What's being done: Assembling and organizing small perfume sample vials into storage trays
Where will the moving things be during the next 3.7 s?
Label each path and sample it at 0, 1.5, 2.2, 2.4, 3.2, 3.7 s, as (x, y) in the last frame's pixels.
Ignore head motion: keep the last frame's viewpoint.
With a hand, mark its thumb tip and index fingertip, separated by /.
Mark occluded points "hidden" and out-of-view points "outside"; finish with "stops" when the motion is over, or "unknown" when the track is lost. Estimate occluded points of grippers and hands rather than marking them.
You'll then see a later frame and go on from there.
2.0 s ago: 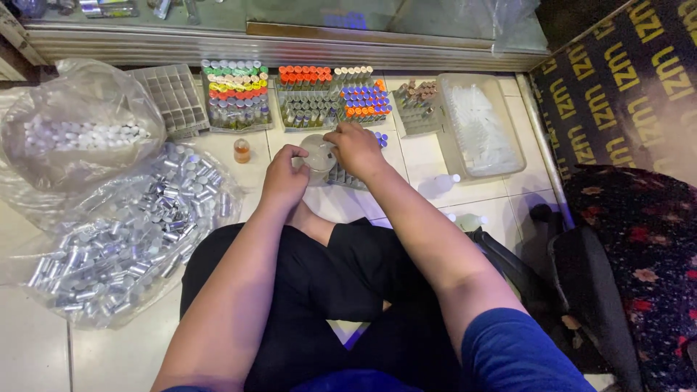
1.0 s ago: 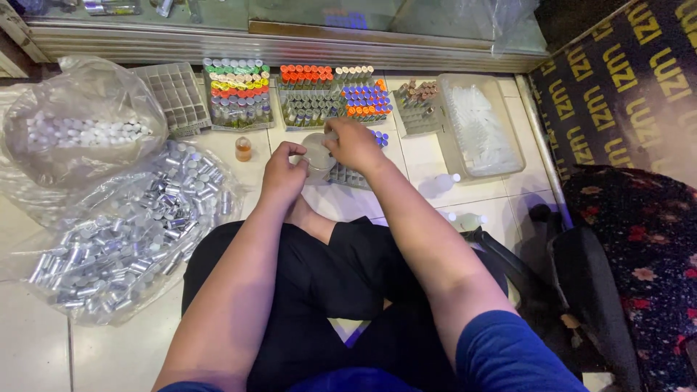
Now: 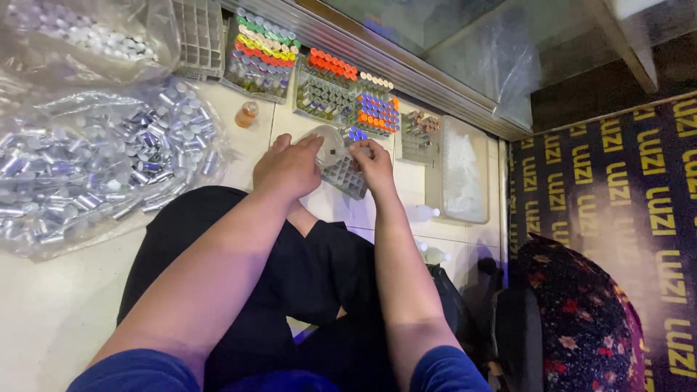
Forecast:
small clear plastic tube: (362, 151) (360, 152) (357, 155) (357, 157) (383, 175) (410, 194)
left hand: (312, 168)/(320, 142) (315, 161)/(317, 136) (318, 161)/(317, 137) (318, 160)/(317, 136) (329, 132)/(389, 146) (319, 137)/(386, 146)
right hand: (351, 150)/(352, 149) (351, 147)/(351, 146) (352, 149)/(351, 146) (352, 150)/(352, 148) (395, 183)/(393, 175) (402, 194)/(409, 189)

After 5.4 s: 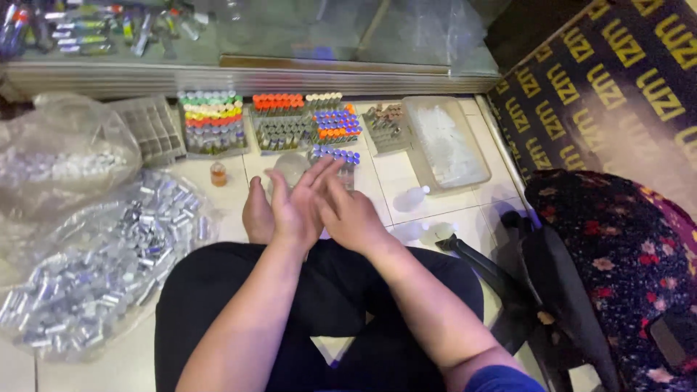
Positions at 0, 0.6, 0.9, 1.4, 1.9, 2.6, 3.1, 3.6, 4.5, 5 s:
small clear plastic tube: hidden hidden hidden (380, 182) hidden hidden hidden (373, 186) (411, 193) hidden
left hand: (264, 171)/(334, 155) (269, 169)/(337, 157) (267, 170)/(335, 157) (264, 168)/(331, 153) (255, 168)/(320, 152) (251, 173)/(317, 155) (254, 171)/(323, 151) (260, 165)/(329, 150) (253, 169)/(317, 148) (255, 170)/(321, 154)
right hand: (329, 192)/(329, 182) (341, 202)/(333, 181) (325, 215)/(321, 200) (362, 198)/(359, 188) (324, 220)/(327, 209) (345, 209)/(346, 194) (331, 213)/(328, 197) (349, 203)/(349, 191) (391, 206)/(390, 193) (330, 217)/(332, 202)

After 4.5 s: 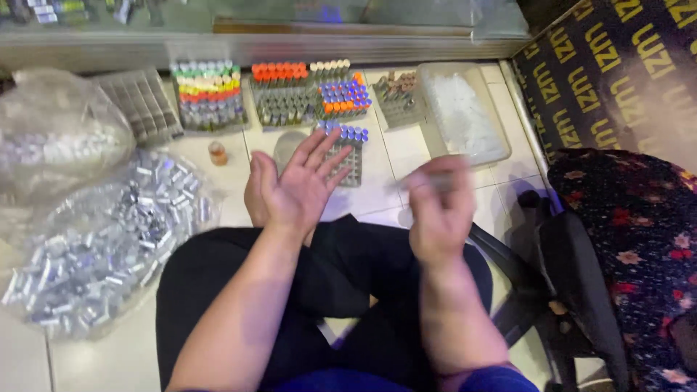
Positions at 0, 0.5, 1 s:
right hand: (401, 196)/(401, 181) (335, 208)/(337, 191) (351, 186)/(365, 167)

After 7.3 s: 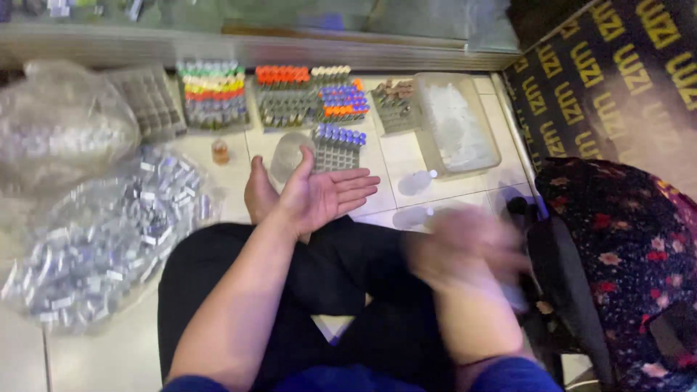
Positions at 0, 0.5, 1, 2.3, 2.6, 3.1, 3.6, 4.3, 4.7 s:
small clear plastic tube: hidden (455, 265) hidden (373, 237) (421, 179) (353, 143) (308, 152) (295, 131) (293, 130)
left hand: (296, 147)/(366, 173) (299, 146)/(368, 175) (303, 150)/(369, 179) (313, 154)/(369, 180) (331, 173)/(351, 166) (274, 139)/(294, 149) (180, 118)/(212, 135) (192, 120)/(208, 119) (239, 128)/(251, 131)
right hand: (384, 239)/(372, 226) (468, 250)/(456, 237) (374, 223)/(363, 221) (374, 216)/(371, 209) (431, 182)/(412, 166) (360, 145)/(344, 131) (312, 162)/(308, 144) (300, 129)/(307, 125) (299, 133)/(294, 120)

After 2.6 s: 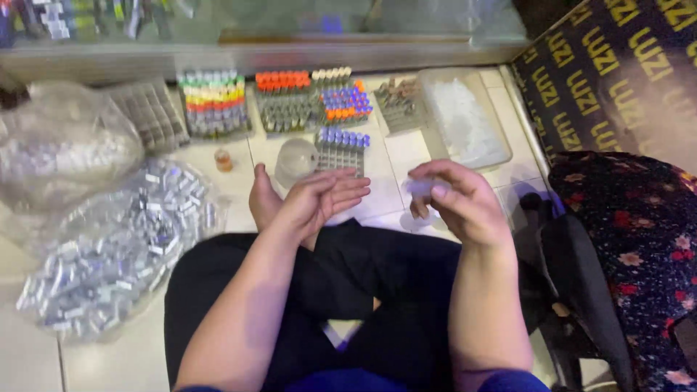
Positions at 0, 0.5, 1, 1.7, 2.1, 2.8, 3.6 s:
small clear plastic tube: (425, 188) (354, 153) (312, 160) (298, 140) (295, 140) (444, 233) (518, 218)
left hand: (335, 182)/(356, 174) (275, 151)/(296, 160) (181, 136)/(213, 151) (193, 136)/(209, 135) (240, 142)/(252, 145) (327, 175)/(330, 180) (393, 173)/(418, 190)
right hand: (435, 192)/(415, 175) (362, 155)/(345, 140) (316, 170)/(312, 152) (302, 139)/(309, 134) (301, 143)/(295, 130) (433, 247)/(437, 228) (522, 227)/(518, 214)

